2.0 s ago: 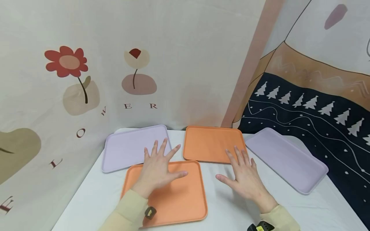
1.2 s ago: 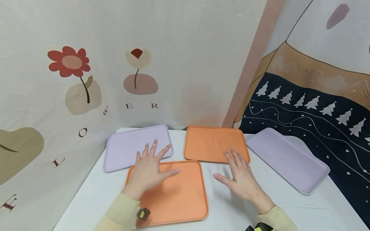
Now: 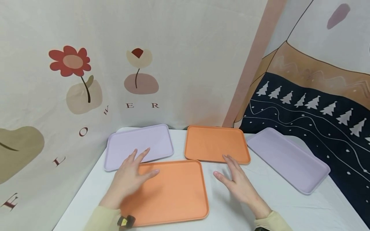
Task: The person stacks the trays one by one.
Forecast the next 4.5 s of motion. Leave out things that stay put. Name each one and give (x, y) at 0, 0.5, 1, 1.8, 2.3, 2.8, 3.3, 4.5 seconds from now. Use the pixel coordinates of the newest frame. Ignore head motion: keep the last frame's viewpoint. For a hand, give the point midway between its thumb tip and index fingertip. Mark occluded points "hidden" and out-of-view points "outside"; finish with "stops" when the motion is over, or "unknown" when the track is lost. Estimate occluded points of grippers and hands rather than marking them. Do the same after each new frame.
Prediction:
left hand: (148, 159) (139, 161) (129, 162) (123, 168) (122, 173) (124, 175) (122, 178) (119, 180)
right hand: (214, 164) (212, 163) (208, 165) (201, 171) (200, 176) (199, 178) (198, 179) (197, 180)

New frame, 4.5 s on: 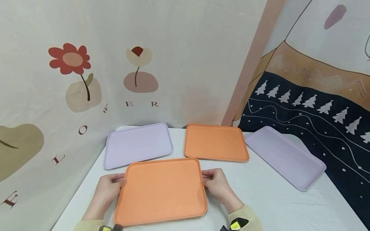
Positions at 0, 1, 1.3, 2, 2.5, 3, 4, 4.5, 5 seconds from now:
orange plastic tray: (163, 190) (169, 184) (173, 181) (182, 178) (186, 176) (191, 174) (202, 171) (205, 171) (209, 171)
left hand: (119, 178) (123, 170) (126, 167) (135, 163) (140, 160) (144, 157) (155, 153) (158, 153) (162, 153)
right hand: (196, 178) (205, 172) (208, 170) (218, 167) (224, 167) (230, 166) (240, 164) (243, 164) (246, 165)

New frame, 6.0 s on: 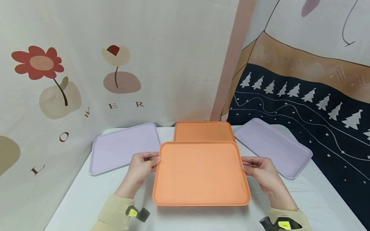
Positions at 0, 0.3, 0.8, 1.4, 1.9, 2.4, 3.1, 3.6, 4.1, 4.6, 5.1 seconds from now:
orange plastic tray: (201, 172) (202, 173) (205, 175) (205, 176) (206, 179) (207, 180) (209, 183) stops
left hand: (154, 157) (156, 158) (158, 161) (159, 162) (160, 164) (162, 166) (163, 169) (164, 171) stops
right hand: (237, 163) (238, 165) (239, 167) (240, 169) (240, 171) (241, 173) (241, 176) stops

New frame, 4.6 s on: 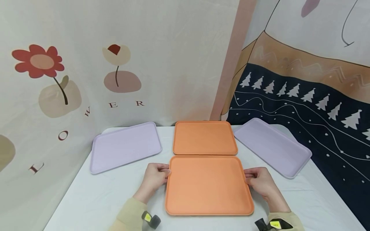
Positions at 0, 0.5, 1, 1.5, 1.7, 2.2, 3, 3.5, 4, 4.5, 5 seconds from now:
left hand: (165, 171) (164, 171) (164, 171) (163, 168) (161, 164) (161, 155) (166, 142) (168, 139) stops
right hand: (240, 177) (240, 177) (240, 177) (241, 175) (242, 172) (242, 163) (239, 151) (236, 146) (234, 144) stops

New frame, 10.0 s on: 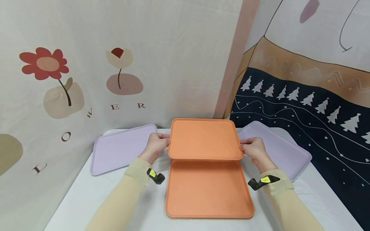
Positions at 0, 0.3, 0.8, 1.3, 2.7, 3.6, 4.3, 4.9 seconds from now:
orange plastic tray: (205, 138) (205, 139) (205, 141) (206, 141) (205, 148) (205, 154) (206, 161) (207, 166)
left hand: (165, 139) (164, 140) (163, 141) (163, 142) (159, 150) (158, 157) (158, 163) (158, 168)
right hand: (235, 145) (236, 145) (237, 147) (239, 147) (240, 154) (243, 160) (245, 168) (246, 174)

